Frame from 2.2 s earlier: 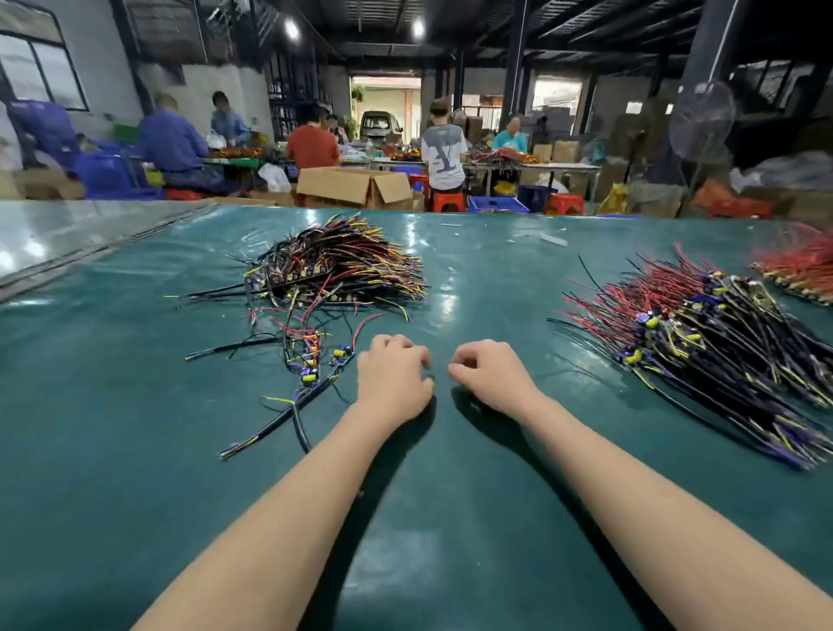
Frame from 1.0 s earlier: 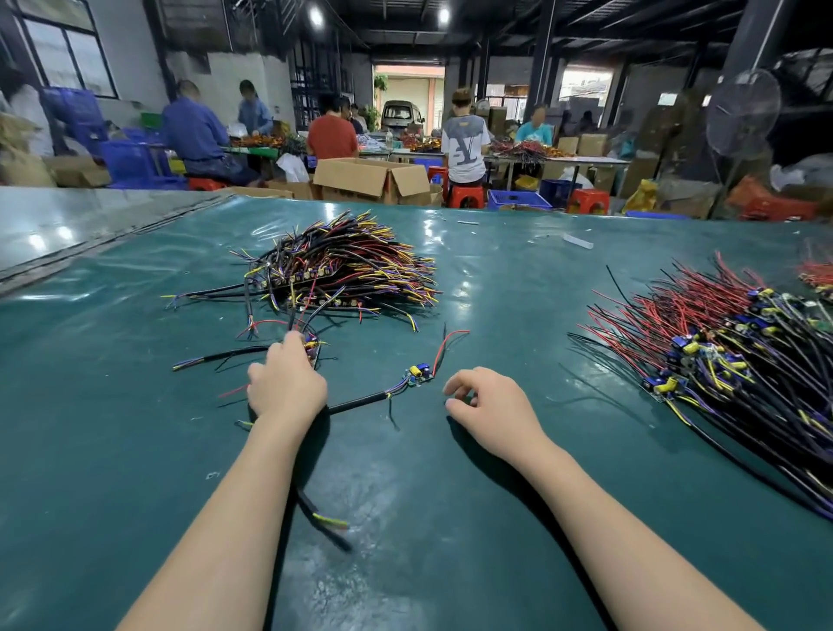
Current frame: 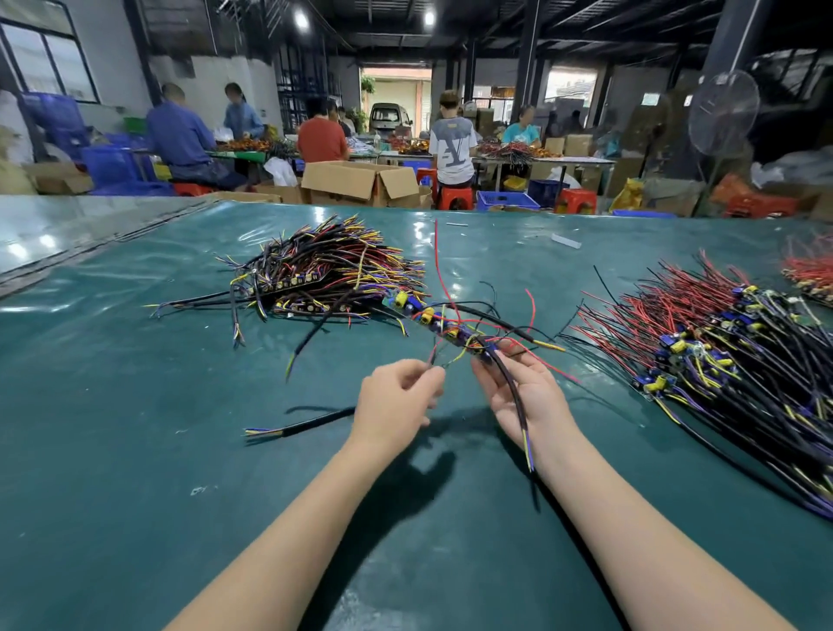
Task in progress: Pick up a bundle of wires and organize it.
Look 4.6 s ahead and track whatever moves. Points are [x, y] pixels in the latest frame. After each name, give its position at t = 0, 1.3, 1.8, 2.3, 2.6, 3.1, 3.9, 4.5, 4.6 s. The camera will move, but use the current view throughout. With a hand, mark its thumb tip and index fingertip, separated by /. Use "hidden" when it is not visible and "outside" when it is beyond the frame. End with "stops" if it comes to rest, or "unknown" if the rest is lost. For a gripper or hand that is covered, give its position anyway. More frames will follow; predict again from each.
strip of wired circuit boards: [436, 321] [376, 369] [369, 355] [324, 394] stops
single circuit board with wires: [487, 350] [442, 385] [450, 383] [450, 368] [429, 391] [447, 388] [453, 398] [440, 396] [439, 398]
left hand: [440, 368]/[443, 379] [429, 378]/[433, 386] [418, 333]/[416, 362] [366, 326]/[432, 368] [425, 365]/[428, 365] [445, 380]/[441, 351] [458, 372]/[454, 386] [436, 419]/[461, 399] [432, 420]/[457, 399]
right hand: [483, 352]/[494, 343] [431, 395]/[443, 376] [444, 380]/[433, 380] [453, 360]/[451, 368] [440, 372]/[436, 380] [450, 376]/[443, 371] [460, 364]/[458, 379] [451, 368]/[451, 363] [450, 370]/[450, 363]

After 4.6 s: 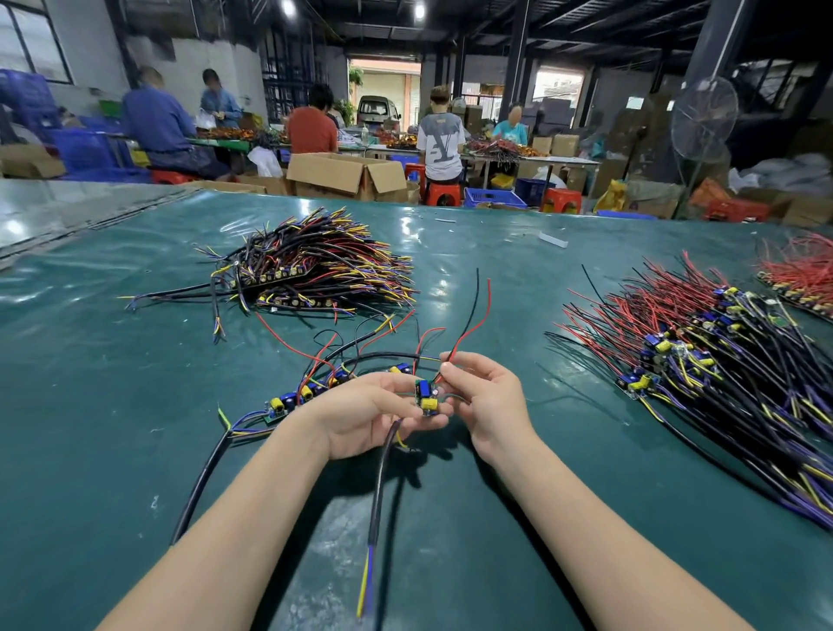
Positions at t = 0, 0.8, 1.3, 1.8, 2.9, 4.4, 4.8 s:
single circuit board with wires: [427, 397] [411, 423] [416, 420] [429, 412] [418, 442] [443, 423] [439, 441]
left hand: [419, 419]/[445, 397] [421, 404]/[427, 427] [430, 402]/[436, 414] [435, 397]/[447, 408] [434, 426]/[431, 443] [446, 429]/[459, 433] [438, 449]/[452, 456]
right hand: [437, 368]/[439, 361] [422, 387]/[429, 393] [427, 374]/[427, 371] [435, 377]/[436, 371] [468, 352]/[470, 352] [467, 357]/[475, 352] [489, 352]/[498, 348]

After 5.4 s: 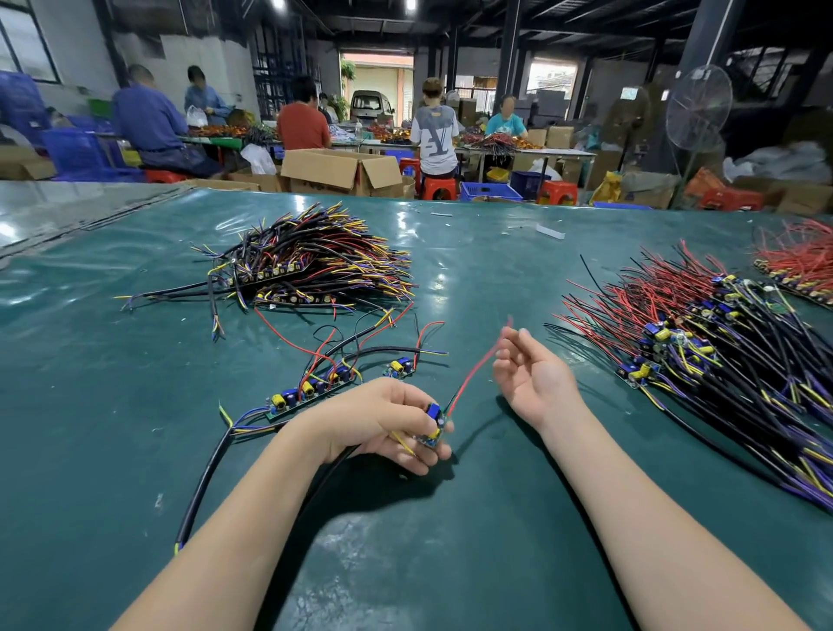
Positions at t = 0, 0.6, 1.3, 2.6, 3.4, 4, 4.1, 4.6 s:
single circuit board with wires: [432, 424] [424, 406] [426, 395] [400, 349] [405, 345] [385, 342] [385, 342] [402, 328]
left hand: [438, 437]/[450, 435] [419, 432]/[438, 417] [425, 430]/[450, 401] [391, 340]/[403, 346] [397, 337]/[410, 341] [408, 351]/[397, 342] [407, 352]/[396, 342] [408, 342]/[410, 332]
right hand: [515, 327]/[502, 334] [439, 365]/[444, 364] [530, 330]/[532, 330] [419, 370]/[425, 368] [431, 361]/[445, 370] [421, 373]/[431, 375] [417, 377]/[432, 379] [406, 383]/[413, 382]

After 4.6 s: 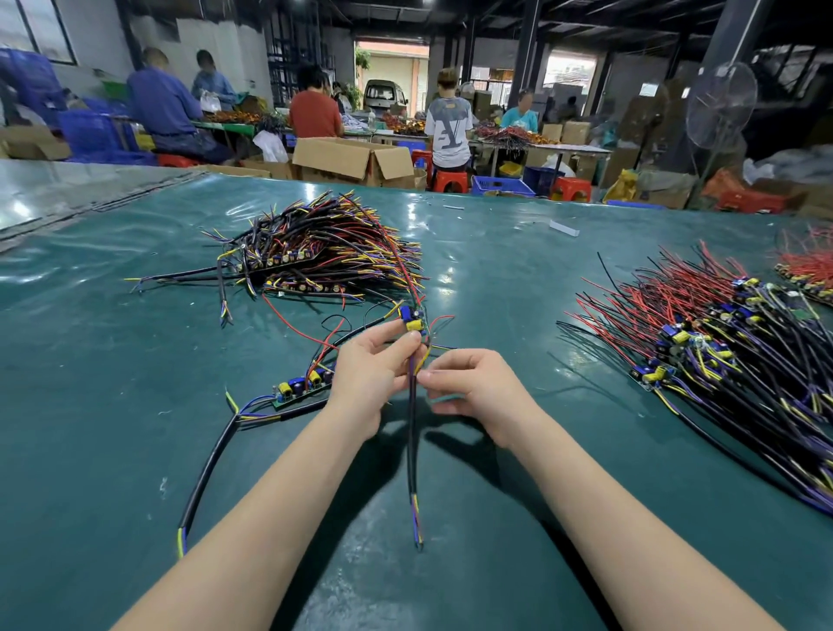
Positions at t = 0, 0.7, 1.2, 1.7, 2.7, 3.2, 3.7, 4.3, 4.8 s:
single circuit board with wires: [413, 320] [467, 352] [465, 347] [464, 344] [456, 356] [468, 338] [473, 337] [491, 336] [499, 332]
left hand: [419, 334]/[421, 324] [419, 374]/[428, 385] [444, 353]/[443, 387] [439, 340]/[455, 370] [444, 356]/[444, 374] [450, 356]/[465, 365] [451, 352]/[457, 374] [452, 359]/[444, 402] [448, 351]/[414, 394]
right hand: [414, 375]/[422, 375] [465, 336]/[474, 340] [465, 330]/[472, 332] [467, 330]/[471, 326] [452, 341]/[452, 337] [442, 338]/[436, 350] [447, 343]/[443, 348] [460, 346]/[463, 347] [469, 340]/[472, 343]

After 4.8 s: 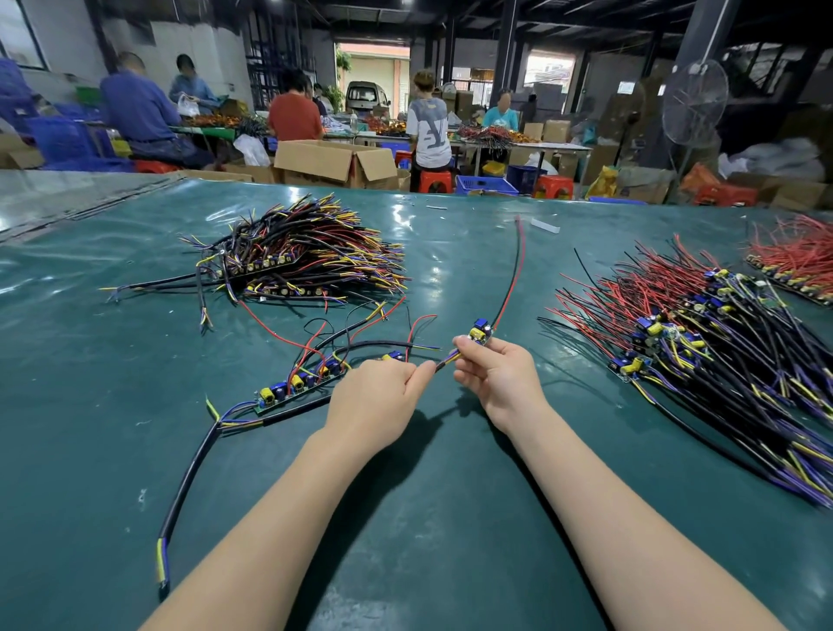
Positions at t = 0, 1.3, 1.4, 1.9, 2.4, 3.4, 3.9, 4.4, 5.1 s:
single circuit board with wires: [479, 330] [527, 324] [531, 325] [537, 324] [525, 327] [444, 346] [426, 360] [425, 361] [409, 365]
left hand: [430, 351]/[396, 395] [426, 385]/[436, 407] [413, 373]/[419, 399] [428, 385]/[450, 396] [416, 397]/[439, 413] [423, 356]/[432, 382] [410, 363]/[408, 389] [417, 371]/[419, 375] [393, 380]/[392, 377]
right hand: [450, 339]/[453, 342] [500, 325]/[505, 328] [504, 324]/[508, 326] [511, 321]/[514, 323] [500, 321]/[501, 324] [420, 364]/[422, 361] [430, 351]/[424, 349] [441, 347]/[453, 346] [440, 353]/[441, 347]

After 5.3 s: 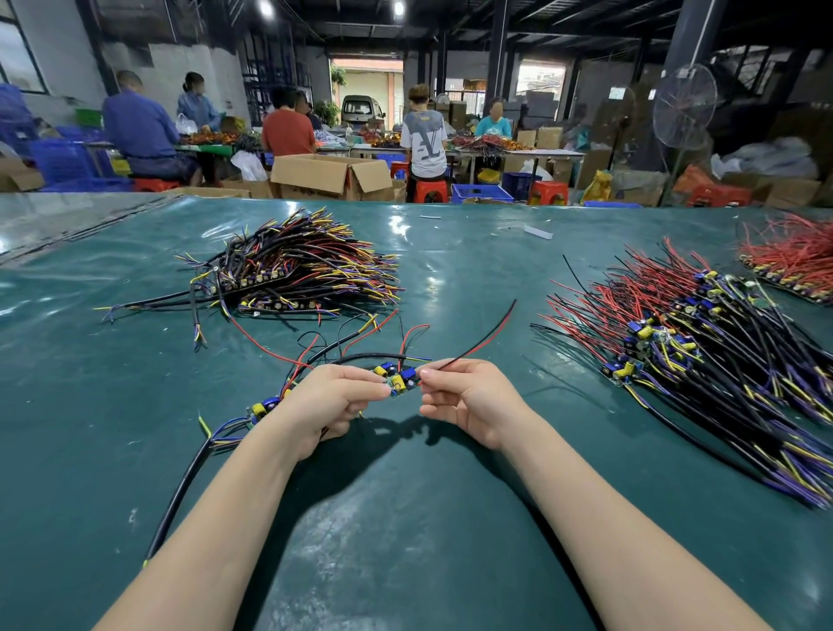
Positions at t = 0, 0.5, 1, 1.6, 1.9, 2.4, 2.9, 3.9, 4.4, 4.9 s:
single circuit board with wires: [402, 380] [399, 391] [391, 381] [396, 378] [390, 384] [388, 360] [413, 373] [421, 386] stops
left hand: [387, 393]/[386, 391] [380, 404]/[381, 399] [375, 399]/[374, 398] [381, 395]/[377, 394] [374, 402]/[369, 400] [377, 380]/[375, 375] [399, 391]/[399, 392] [406, 406]/[405, 405] [402, 414]/[399, 424] [404, 414]/[401, 424]
right hand: [414, 375]/[416, 375] [416, 389]/[430, 396] [429, 366]/[437, 371] [474, 338]/[471, 340] [490, 336]/[497, 336] [417, 364]/[417, 358] [429, 356]/[431, 358] [480, 338]/[483, 342] [501, 330]/[514, 332] [513, 324]/[519, 327]

